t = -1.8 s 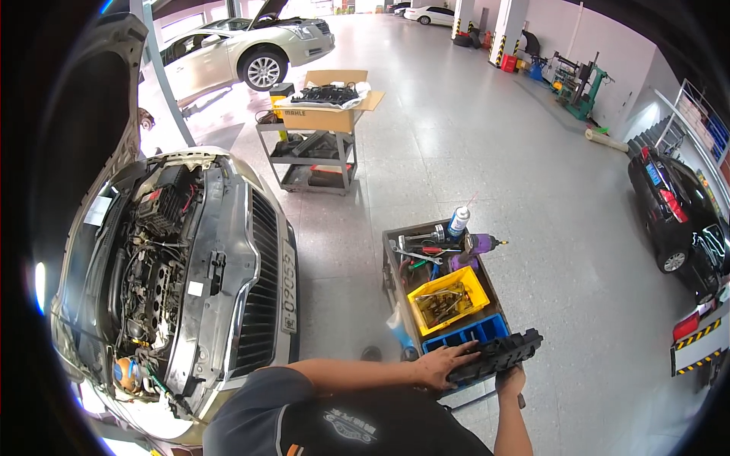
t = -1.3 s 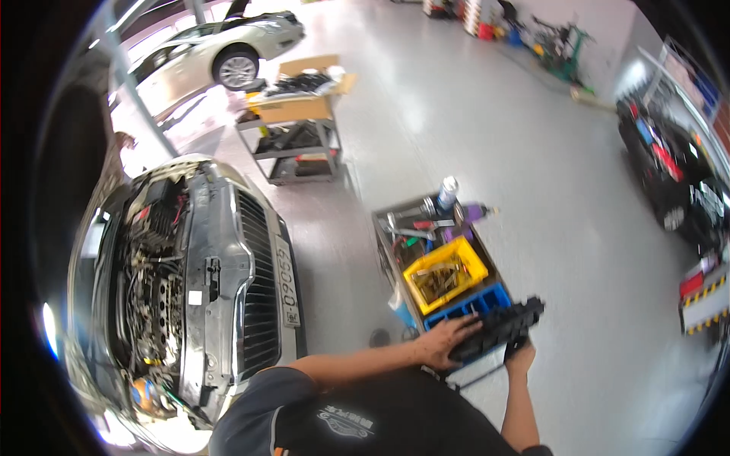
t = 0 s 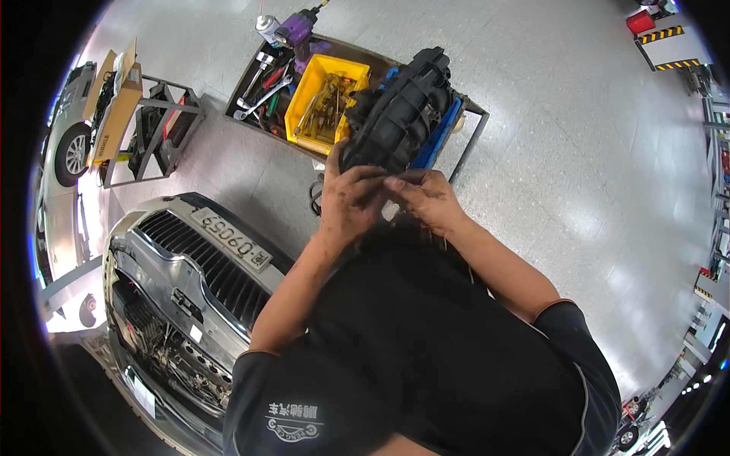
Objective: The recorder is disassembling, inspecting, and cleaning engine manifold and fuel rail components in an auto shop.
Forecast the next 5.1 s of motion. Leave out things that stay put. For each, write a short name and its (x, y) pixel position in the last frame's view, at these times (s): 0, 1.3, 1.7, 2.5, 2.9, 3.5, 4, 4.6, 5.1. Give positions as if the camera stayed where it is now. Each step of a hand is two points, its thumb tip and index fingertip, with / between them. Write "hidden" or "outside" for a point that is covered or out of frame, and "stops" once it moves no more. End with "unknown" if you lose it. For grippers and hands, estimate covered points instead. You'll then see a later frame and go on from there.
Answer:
black plastic intake manifold: (399, 116) (417, 130) (412, 126) (412, 130) (411, 128) (412, 128) (412, 127) (412, 129) (405, 129)
metal ratchet wrench: hidden (405, 209) hidden hidden (441, 233) hidden hidden (451, 224) hidden
left hand: (381, 190)/(383, 179) (404, 174)/(400, 166) (413, 175)/(412, 166) (431, 186)/(429, 172) (431, 186)/(430, 176) (432, 187)/(431, 174) (432, 188)/(431, 174) (431, 186)/(431, 172) (427, 184)/(426, 171)
right hand: (389, 185)/(388, 191) (411, 198)/(417, 182) (437, 202)/(434, 190) (432, 206)/(431, 196) (427, 191)/(430, 172) (442, 198)/(432, 175) (435, 202)/(424, 178) (438, 203)/(429, 179) (434, 192)/(427, 170)

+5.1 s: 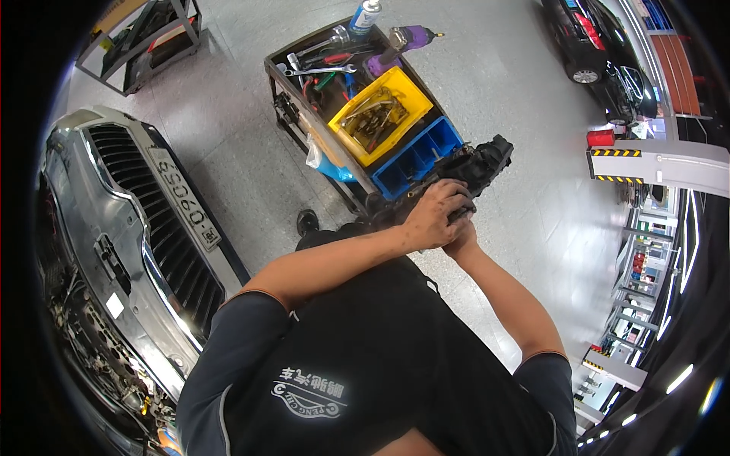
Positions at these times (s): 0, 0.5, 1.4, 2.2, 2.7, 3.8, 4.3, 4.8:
black plastic intake manifold: (465, 174) (446, 189) (466, 175) stops
metal ratchet wrench: hidden hidden hidden (427, 244) (447, 246) (456, 237) (419, 243) (424, 251)
left hand: (464, 221)/(468, 211) (384, 128)/(382, 124) (428, 237)/(446, 187) (429, 238)/(447, 192) (428, 235)/(440, 188) (432, 234)/(448, 192) unknown
right hand: (428, 228)/(429, 208) (432, 232)/(432, 237) (424, 237)/(425, 229) (429, 227)/(431, 219) (410, 233)/(418, 224) (413, 223)/(416, 215) (412, 229)/(417, 211) (420, 227)/(421, 215)

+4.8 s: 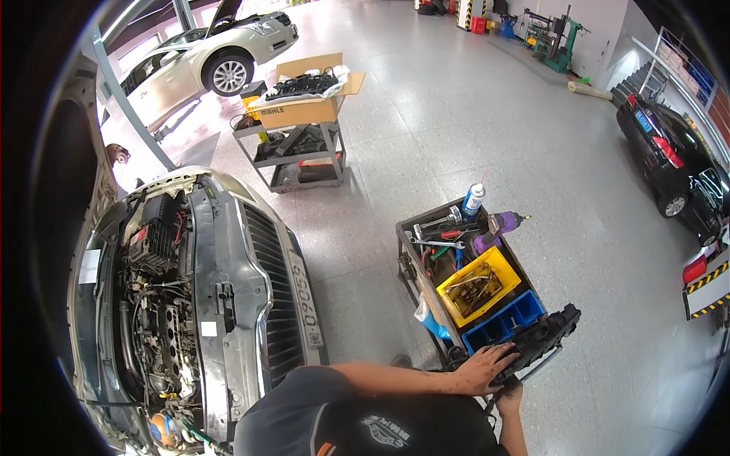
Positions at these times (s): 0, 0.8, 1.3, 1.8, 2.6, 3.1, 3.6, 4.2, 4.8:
metal ratchet wrench: (492, 402) (497, 406) (506, 405) (492, 403) (490, 407) (534, 382) (523, 394) (508, 408) (490, 407)
right hand: (493, 382)/(498, 372) (497, 381)/(503, 370) (500, 385)/(500, 378) (499, 381)/(501, 372) (496, 393)/(500, 383) (502, 391)/(507, 387) (500, 392)/(504, 388) stops

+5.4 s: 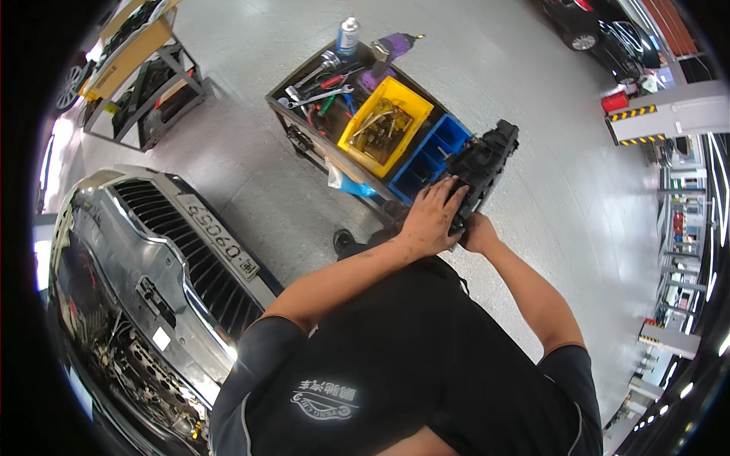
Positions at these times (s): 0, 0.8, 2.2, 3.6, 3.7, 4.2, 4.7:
metal ratchet wrench: (471, 249) (492, 242) (492, 246) (430, 91) (441, 97) hidden hidden
small black manifold part: hidden hidden hidden hidden hidden (456, 108) (486, 81)
left hand: (458, 232)/(464, 186) (459, 230)/(464, 187) (461, 233)/(465, 189) (459, 238)/(463, 193) (460, 240)/(464, 197) (455, 241)/(458, 196) (448, 230)/(442, 187)
right hand: (459, 235)/(460, 226) (453, 225)/(455, 220) (454, 232)/(457, 224) (433, 102)/(422, 88) (444, 110)/(441, 97) (462, 119)/(461, 115) (479, 86)/(481, 79)

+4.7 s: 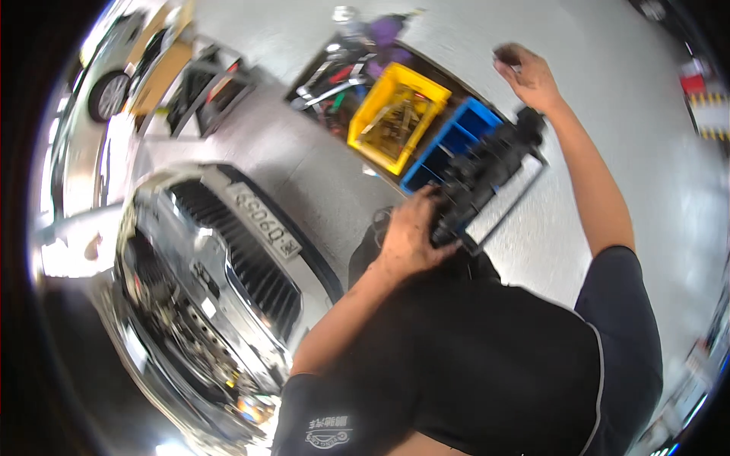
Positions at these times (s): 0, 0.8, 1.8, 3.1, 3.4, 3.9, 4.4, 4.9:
black plastic intake manifold: (485, 177) (441, 161) (429, 155) stops
small black manifold part: (506, 55) (433, 248) (440, 274) (409, 274) (420, 276) (420, 280) (418, 281) (415, 284)
left hand: (449, 245)/(442, 197) (399, 173)/(388, 145) (315, 107)/(305, 97) (330, 90)/(322, 79) (337, 88)/(333, 80) (357, 86)/(345, 85) (345, 104)/(347, 91) (355, 115)/(367, 106)
right hand: (496, 63)/(500, 53) (423, 250)/(430, 244) (429, 271)/(431, 272) (400, 266)/(409, 263) (413, 268)/(422, 265) (408, 270)/(419, 270) (407, 273)/(418, 272) (405, 275)/(416, 275)

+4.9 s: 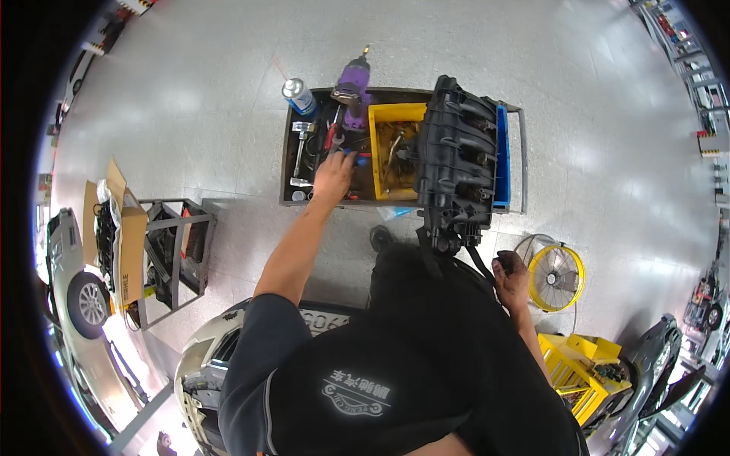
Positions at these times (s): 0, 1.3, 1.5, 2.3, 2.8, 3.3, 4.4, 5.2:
black plastic intake manifold: (456, 160) (430, 157) (461, 152) (472, 153) (472, 151) (465, 153) (500, 175) (479, 191)
blue-handled pick tool: (357, 158) (549, 210) (545, 194) (533, 181) (538, 172) (538, 168) (562, 137) (550, 170)
left hand: (350, 172)/(355, 157) (423, 191)/(397, 170) (469, 186)/(436, 157) (481, 187)/(445, 163) (480, 188)/(447, 162) (470, 194)/(434, 167) (542, 213)/(542, 168) (521, 226)/(530, 202)
right hand: (494, 262)/(499, 256) (533, 228)/(533, 218) (533, 210)/(527, 199) (524, 195)/(513, 188) (526, 184)/(515, 176) (523, 176)/(513, 178) (539, 153)/(523, 150) (529, 185)/(518, 182)

